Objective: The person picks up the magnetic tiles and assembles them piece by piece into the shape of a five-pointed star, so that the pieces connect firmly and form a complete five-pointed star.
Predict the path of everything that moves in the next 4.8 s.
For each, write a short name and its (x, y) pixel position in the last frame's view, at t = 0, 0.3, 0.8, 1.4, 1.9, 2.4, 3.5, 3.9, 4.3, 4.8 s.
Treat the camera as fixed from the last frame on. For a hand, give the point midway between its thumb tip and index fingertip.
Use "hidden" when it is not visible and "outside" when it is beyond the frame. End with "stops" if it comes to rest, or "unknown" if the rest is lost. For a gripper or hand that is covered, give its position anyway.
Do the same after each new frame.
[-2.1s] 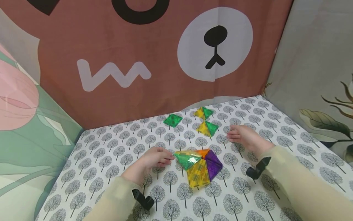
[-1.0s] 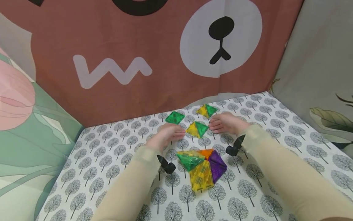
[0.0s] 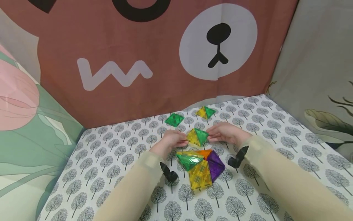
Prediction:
yellow-green magnetic tile pair: (197, 137) (200, 139) (201, 145) (202, 146) (202, 146) (202, 147) (200, 148) (197, 148) (192, 149) (187, 154)
left hand: (188, 137) (190, 139) (191, 143) (193, 145) (193, 145) (193, 147) (187, 151) (185, 154) (181, 159) (182, 170)
right hand: (210, 133) (211, 134) (214, 142) (215, 144) (215, 145) (215, 145) (223, 151) (228, 154) (224, 147) (219, 139)

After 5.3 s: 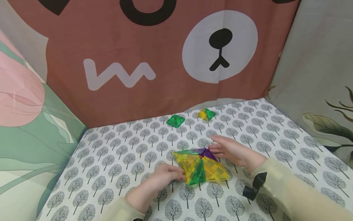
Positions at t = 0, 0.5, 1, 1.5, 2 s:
left hand: (187, 176) (176, 167) (160, 132) (162, 119) (163, 118)
right hand: (213, 137) (211, 133) (202, 123) (191, 113) (190, 111)

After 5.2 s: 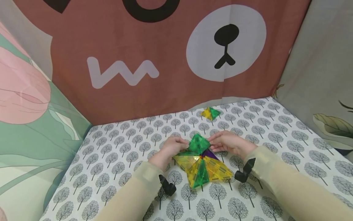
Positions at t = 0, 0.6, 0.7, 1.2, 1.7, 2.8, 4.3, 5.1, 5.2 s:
yellow-green magnetic tile pair: (185, 160) (185, 160) (185, 160) (185, 160) (185, 160) (185, 163) (191, 175) stops
green magnetic tile pair: (199, 144) (199, 145) (199, 145) (197, 146) (195, 146) (194, 146) (183, 159) stops
left hand: (190, 146) (190, 146) (190, 147) (190, 147) (189, 147) (183, 154) (183, 174) (173, 132) (175, 128)
right hand: (210, 143) (210, 143) (210, 143) (209, 143) (207, 143) (233, 164) (231, 147) (231, 119) (227, 116)

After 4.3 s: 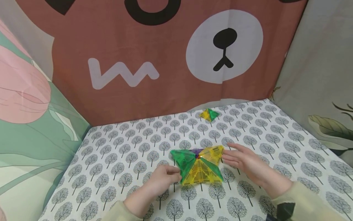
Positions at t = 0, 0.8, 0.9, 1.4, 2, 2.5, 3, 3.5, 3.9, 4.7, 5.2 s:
yellow-green magnetic tile pair: (210, 115) (210, 115) (210, 115) (203, 116) (192, 126) (193, 128) (193, 134) (194, 136) (195, 141) (195, 143) (194, 144)
left hand: (183, 174) (173, 132) (174, 129) (177, 124) (181, 124) (182, 125) (185, 133) (186, 135) (187, 140) (188, 144) (188, 145)
right hand: (229, 147) (230, 120) (226, 117) (214, 118) (205, 127) (205, 123) (205, 132) (205, 133) (207, 139) (206, 143) (204, 145)

